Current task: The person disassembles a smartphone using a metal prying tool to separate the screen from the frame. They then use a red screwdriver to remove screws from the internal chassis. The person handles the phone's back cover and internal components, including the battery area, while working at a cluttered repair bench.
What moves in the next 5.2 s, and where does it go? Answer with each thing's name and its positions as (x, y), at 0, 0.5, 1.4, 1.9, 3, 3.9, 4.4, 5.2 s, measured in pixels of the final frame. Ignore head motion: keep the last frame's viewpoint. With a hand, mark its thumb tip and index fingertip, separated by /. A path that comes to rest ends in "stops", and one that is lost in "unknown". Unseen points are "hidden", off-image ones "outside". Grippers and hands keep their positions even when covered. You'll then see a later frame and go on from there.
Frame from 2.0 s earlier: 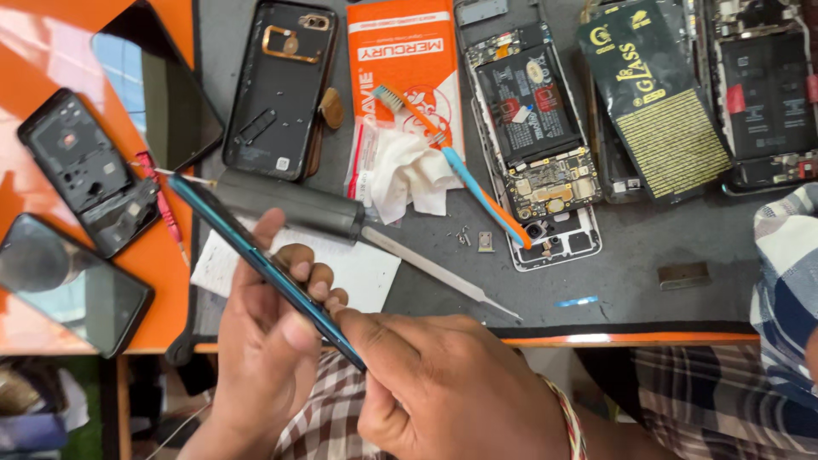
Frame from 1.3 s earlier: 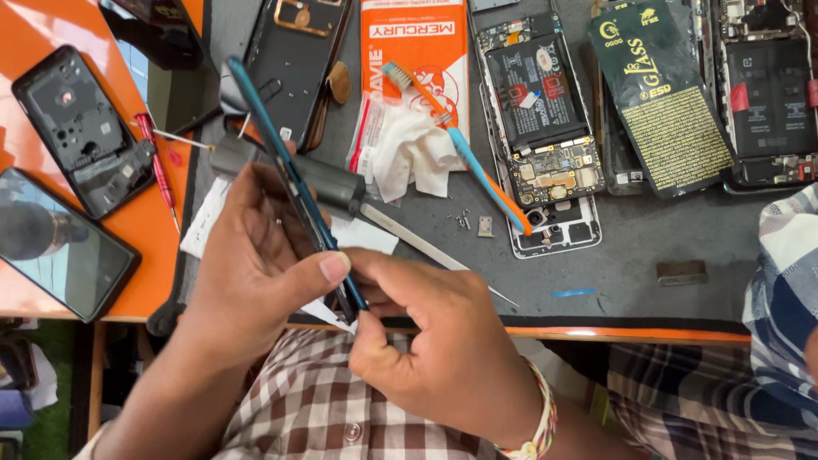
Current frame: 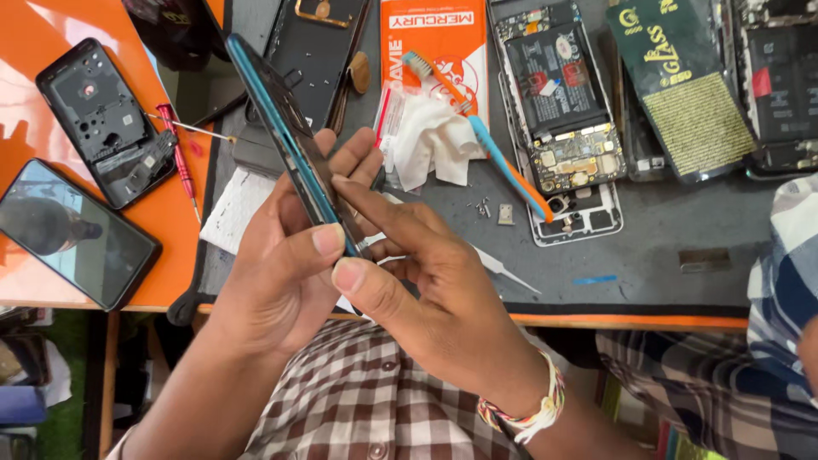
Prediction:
phone body with black screen and yellow-edged battery: (286, 166) (272, 174) (253, 245) (201, 268) (184, 275) (141, 286) (165, 270) (305, 261)
blue phone back cover with silver lining: (302, 156) (293, 170) (354, 170) (375, 167) (405, 161) (498, 137) (492, 141) (469, 158)
left hand: (326, 236)/(331, 140) (289, 233)/(334, 141) (221, 286)/(310, 173) (167, 319)/(267, 177) (145, 324)/(243, 183) (104, 318)/(155, 204) (106, 315)/(160, 210) (274, 255)/(298, 235)
right hand: (349, 275)/(343, 192) (307, 269)/(320, 168) (412, 209)/(352, 203) (447, 193)/(385, 203) (491, 157)/(396, 177) (590, 140)/(483, 147) (585, 145)/(478, 151) (558, 166)/(470, 192)

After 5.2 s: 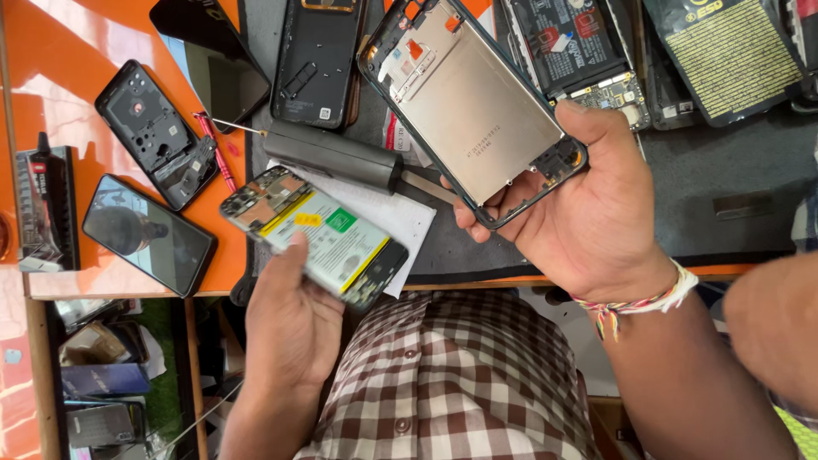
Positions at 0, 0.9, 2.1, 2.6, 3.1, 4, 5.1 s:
phone body with black screen and yellow-edged battery: (316, 238) (342, 229) (344, 244) stops
blue phone back cover with silver lining: (470, 107) (448, 116) (381, 133) (256, 136) (193, 208) (173, 281) (65, 351)
dark gray electric screwdriver: (332, 156) (332, 156) hidden hidden (322, 160) (324, 58) (99, 173)
left hand: (290, 236)/(314, 214) (314, 239)/(325, 284) (179, 125)/(287, 77) (106, 111)/(172, 27) (54, 203)/(111, 136) (61, 282)/(103, 229) outside
right hand: (574, 101)/(476, 145) (544, 104)/(440, 138) (478, 132)/(395, 154) (424, 93)/(349, 133) (355, 195)/(372, 156) (370, 72)/(379, 122) (127, 199)/(143, 175)

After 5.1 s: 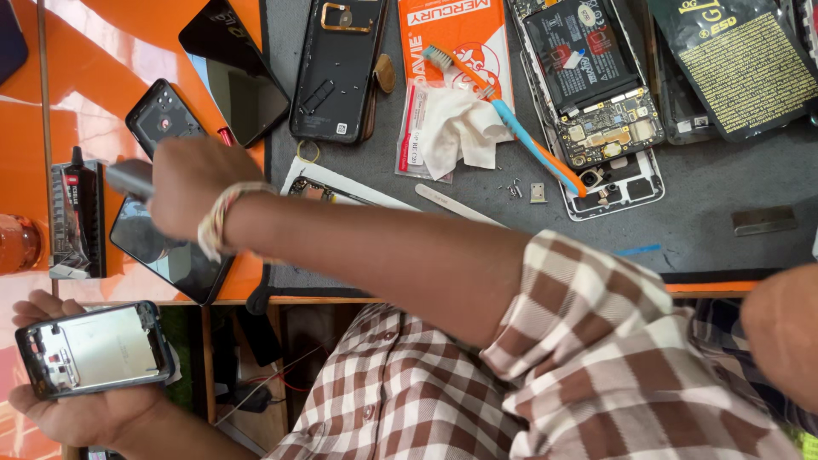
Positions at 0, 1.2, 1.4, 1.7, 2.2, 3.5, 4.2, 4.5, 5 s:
phone body with black screen and yellow-edged battery: (326, 194) (326, 194) (326, 194) (339, 227) (328, 198) (340, 239) stops
blue phone back cover with silver lining: (93, 349) (109, 331) (112, 306) (102, 300) (102, 315) (148, 288) (162, 291) (164, 288) (170, 297)
dark gray electric screwdriver: (134, 180) (128, 250) stops
white padded sleeve: (348, 188) (348, 188) (348, 188) (339, 225) (319, 206) (340, 236) stops
crumpled white tissue: (458, 128) (458, 128) (458, 128) (458, 128) (458, 128) (458, 128) (484, 30) (419, 91) (440, 50)
small clear plastic packet with red print: (414, 134) (414, 134) (414, 134) (414, 134) (414, 134) (414, 134) (414, 134) (397, 136) hidden
left hand: (17, 379)/(21, 317) (19, 349)/(41, 295) (12, 311)/(43, 275) (9, 302)/(31, 255) (8, 317)/(28, 269) (41, 290)/(74, 236) (52, 289)/(91, 227) (56, 282)/(96, 229) (63, 293)/(102, 230)
right hand: (157, 205)/(173, 183) (355, 266)/(383, 210) (358, 302)/(377, 208) (359, 293)/(362, 214) (353, 245)/(373, 198) (373, 276)/(362, 212) (524, 2)/(541, 25) (387, 153)/(439, 110) (436, 51)/(468, 56)

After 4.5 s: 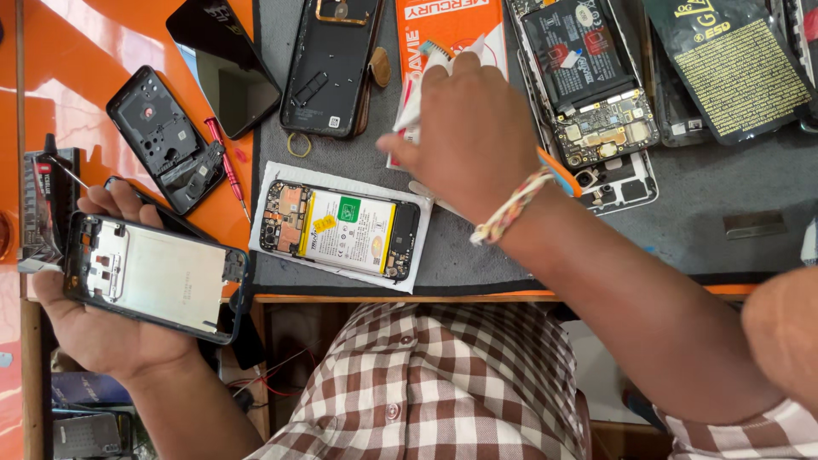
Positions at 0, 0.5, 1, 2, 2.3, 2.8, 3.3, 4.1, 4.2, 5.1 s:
blue phone back cover with silver lining: (156, 277) (162, 287) (232, 273) (289, 222) (291, 229) (319, 246) (362, 270) (354, 267) (352, 266) (252, 305)
crumpled white tissue: (428, 84) (451, 44) (422, 72) (434, 86) stops
small clear plastic packet with red print: (404, 128) hidden hidden (459, 124) stops
left hand: (43, 268)/(88, 214) (49, 279)/(93, 216) (103, 241)/(178, 195) (171, 182)/(238, 126) (174, 192)/(254, 139) (203, 211)/(290, 154) (256, 209)/(344, 170) (242, 202)/(331, 164) (241, 202)/(331, 162) (123, 273)/(203, 224)
right hand: (389, 147)/(442, 106) (443, 47)/(475, 53) (413, 125)/(431, 102) (343, 308)/(346, 305) (337, 267)/(351, 259) (360, 254)/(374, 249) (379, 185)/(404, 203) (376, 209)/(388, 193) (376, 206)/(389, 186) (380, 231)/(399, 184)

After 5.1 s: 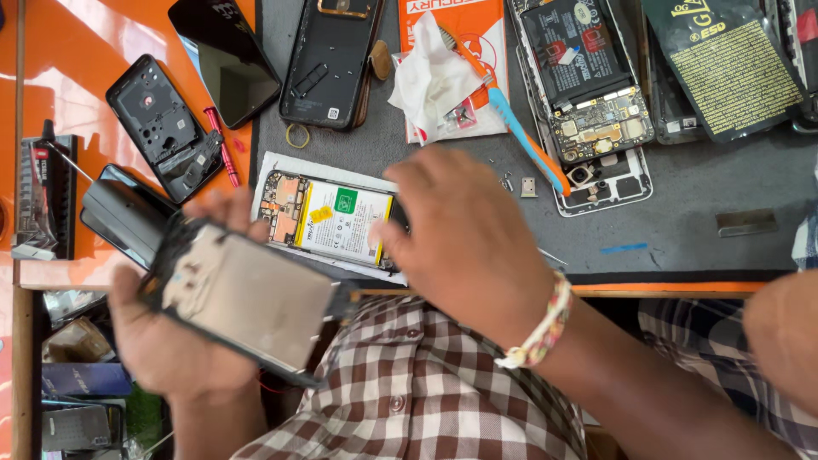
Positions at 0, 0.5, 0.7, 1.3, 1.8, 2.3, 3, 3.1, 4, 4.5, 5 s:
phone body with black screen and yellow-edged battery: (332, 220) (318, 219) (318, 218) (320, 207) (344, 179) (278, 181) (261, 224) (264, 228) (296, 240) stops
blue phone back cover with silver lining: (245, 302) (191, 338) (199, 338) (227, 323) (279, 303) (299, 274) (245, 266) (239, 267) hidden hidden hidden
white padded sleeve: (332, 216) (332, 216) (332, 216) (308, 145) (364, 181) stops
left hand: (113, 267)/(196, 219) (69, 336)/(136, 264) (80, 337)/(143, 264) (116, 310)/(179, 251) (171, 270)/(237, 219) (190, 243)/(241, 186) (177, 229)/(245, 167) (176, 227)/(244, 168) (180, 237)/(245, 172) (175, 236)/(239, 170) (174, 239)/(237, 180)
right hand: (377, 228)/(396, 180) (353, 263)/(358, 199) (356, 259)/(359, 191) (337, 215)/(343, 183) (352, 184)/(360, 171) (318, 218)/(309, 166) (294, 274)/(278, 216) (293, 288)/(274, 225) (313, 325)/(272, 263) (312, 317)/(266, 255) (310, 320)/(272, 261)

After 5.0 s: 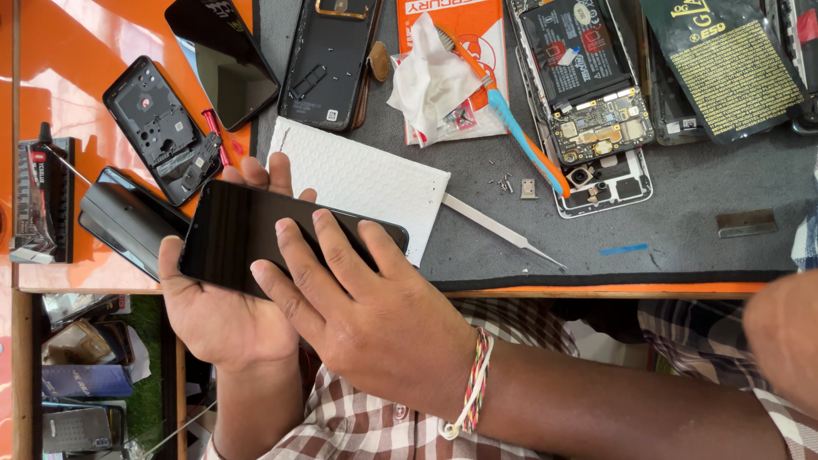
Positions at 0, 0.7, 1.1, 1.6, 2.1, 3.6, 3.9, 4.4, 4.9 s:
phone body with black screen and yellow-edged battery: (291, 244) (313, 250) (335, 250) (339, 241) (356, 238) (338, 234) (341, 221) (342, 219) (323, 204)
blue phone back cover with silver lining: hidden hidden hidden hidden hidden (333, 206) (338, 192) (339, 193) (320, 174)
left hand: (168, 239)/(233, 180) (209, 249)/(258, 161) (236, 240)/(282, 160) (245, 239)/(278, 154) (273, 225)/(295, 145) (290, 211)/(291, 193) (280, 197)/(282, 176) (263, 204)/(268, 182) (228, 192)/(235, 171)
right hand: (307, 322)/(269, 262) (314, 340)/(283, 268) (336, 334)/(310, 264) (349, 317)/(315, 257) (371, 218)/(377, 204) (350, 228)/(346, 212) (375, 215)/(372, 196) (398, 223)/(401, 193) (406, 203)/(409, 167)

